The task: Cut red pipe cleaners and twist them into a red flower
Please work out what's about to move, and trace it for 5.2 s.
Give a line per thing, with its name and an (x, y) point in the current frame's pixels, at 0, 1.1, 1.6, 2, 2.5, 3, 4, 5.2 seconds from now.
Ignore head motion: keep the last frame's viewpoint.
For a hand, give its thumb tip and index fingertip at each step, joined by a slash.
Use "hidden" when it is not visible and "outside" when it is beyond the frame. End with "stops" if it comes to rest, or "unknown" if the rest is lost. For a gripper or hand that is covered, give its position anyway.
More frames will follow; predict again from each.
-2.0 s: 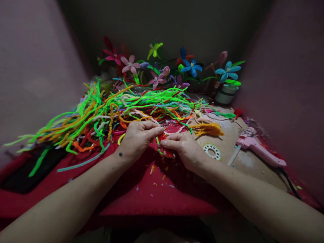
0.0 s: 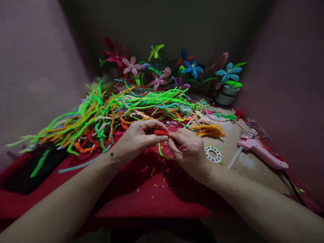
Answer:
folded red pipe cleaner petal: (161, 133) (163, 132) (163, 134) (162, 134) (163, 134) (167, 128) (171, 126) (169, 136)
left hand: (169, 137)/(169, 133) (165, 134)/(164, 126) (165, 140)/(165, 128) (165, 141)/(166, 128) (166, 142)/(167, 129) (139, 141)/(136, 139) (132, 137)/(144, 130) (135, 142)/(149, 137)
right hand: (170, 138)/(166, 142) (166, 139)/(170, 142) (165, 142)/(170, 145) (166, 142)/(171, 145) (165, 141)/(169, 144) (170, 134)/(173, 136) (176, 130)/(182, 135) (177, 138)/(185, 136)

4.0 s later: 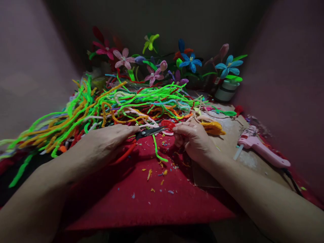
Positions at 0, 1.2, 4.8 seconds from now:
folded red pipe cleaner petal: (168, 125) (166, 136) (166, 145)
red and yellow handled scissors: (139, 135) (142, 144) (145, 150)
left hand: (125, 139)/(139, 130) (129, 144)/(145, 138) (139, 153)/(148, 152)
right hand: (174, 130)/(180, 135) (175, 138)/(183, 136) (175, 144)/(182, 141)

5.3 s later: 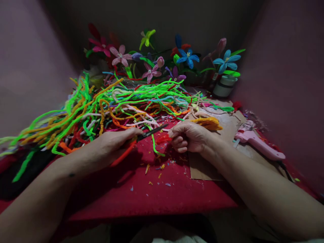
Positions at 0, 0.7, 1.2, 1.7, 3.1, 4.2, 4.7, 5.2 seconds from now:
folded red pipe cleaner petal: (163, 139) (159, 134) (158, 134) (155, 127) (175, 98) (203, 117) stops
red and yellow handled scissors: (140, 136) (137, 127) (138, 132) (140, 138) stops
left hand: (133, 142)/(144, 136) (133, 139)/(138, 129) (154, 138)/(155, 135) (155, 119)/(151, 132) (171, 112)/(169, 116) (75, 139)/(80, 138) (48, 129)/(63, 123) (91, 139)/(100, 139)
right hand: (172, 137)/(180, 134) (165, 136)/(176, 135) (161, 139)/(170, 140) (159, 133)/(158, 139) (175, 111)/(173, 130) (150, 158)/(168, 171) (138, 154)/(158, 174) (99, 136)/(100, 135)

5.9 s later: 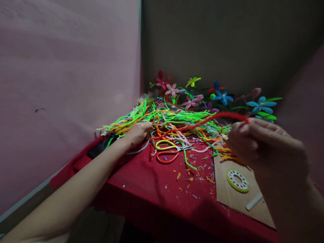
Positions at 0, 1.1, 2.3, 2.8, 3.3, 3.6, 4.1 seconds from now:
red and yellow handled scissors: (174, 150) (174, 150) (179, 148) (173, 136) (179, 139) stops
long red pipe cleaner: (208, 119) (177, 87) (187, 96) (214, 95) (202, 103) (191, 111) (191, 111)
left hand: (150, 130)/(153, 133) (199, 133)/(197, 137) (169, 149)/(170, 147) (163, 143)/(169, 131) (167, 142)/(175, 134) (169, 144)/(176, 136) (168, 145)/(176, 136)
right hand: (246, 123)/(242, 134) (195, 148)/(199, 154) (199, 145)/(197, 143) (205, 140)/(203, 138) (202, 142)/(200, 142) stops

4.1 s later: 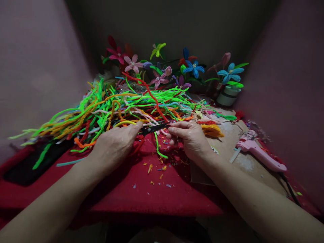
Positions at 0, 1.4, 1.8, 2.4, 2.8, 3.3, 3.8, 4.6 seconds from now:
red and yellow handled scissors: (145, 130) (144, 133) (143, 141) (152, 140) (152, 140) (152, 140) (152, 140) (144, 142)
long red pipe cleaner: (149, 89) (150, 106) (143, 80) (118, 94) (127, 95) (118, 108) (135, 102) (142, 99)
left hand: (132, 138)/(142, 125) (135, 141)/(143, 130) (140, 145)/(142, 141) (164, 125)/(162, 130) (159, 123)/(157, 125) (155, 118)/(156, 122) (151, 115)/(153, 116) (134, 148)/(137, 149)
right hand: (167, 129)/(169, 128) (176, 123)/(179, 126) (176, 121)/(178, 122) (163, 133)/(163, 139) (160, 135)/(161, 140) (160, 140)/(162, 139) (162, 139)/(162, 136) (168, 130)/(169, 128)

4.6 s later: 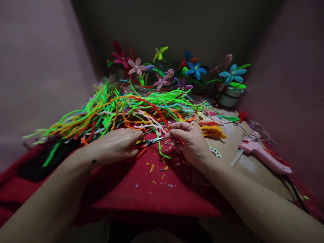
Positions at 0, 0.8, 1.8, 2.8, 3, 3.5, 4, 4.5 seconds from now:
red and yellow handled scissors: (147, 142) (151, 129) (151, 129) (149, 119) (149, 119) (144, 117) (146, 118) (152, 127)
long red pipe cleaner: (145, 101) (154, 100) (154, 102) (162, 98) (165, 90) (155, 83) (154, 83) (138, 84)
left hand: (137, 148)/(140, 149) (139, 136)/(149, 126) (144, 137)/(151, 128) (164, 129)/(158, 118) (164, 129)/(158, 119) (162, 126)/(153, 121) (161, 127)/(156, 120) (152, 137)/(155, 126)
right hand: (170, 131)/(171, 128) (176, 126)/(176, 124) (173, 128)/(174, 125) (158, 142)/(160, 148) (157, 145)/(160, 148) (162, 138)/(163, 140) (162, 138)/(166, 140) (171, 129)/(173, 133)

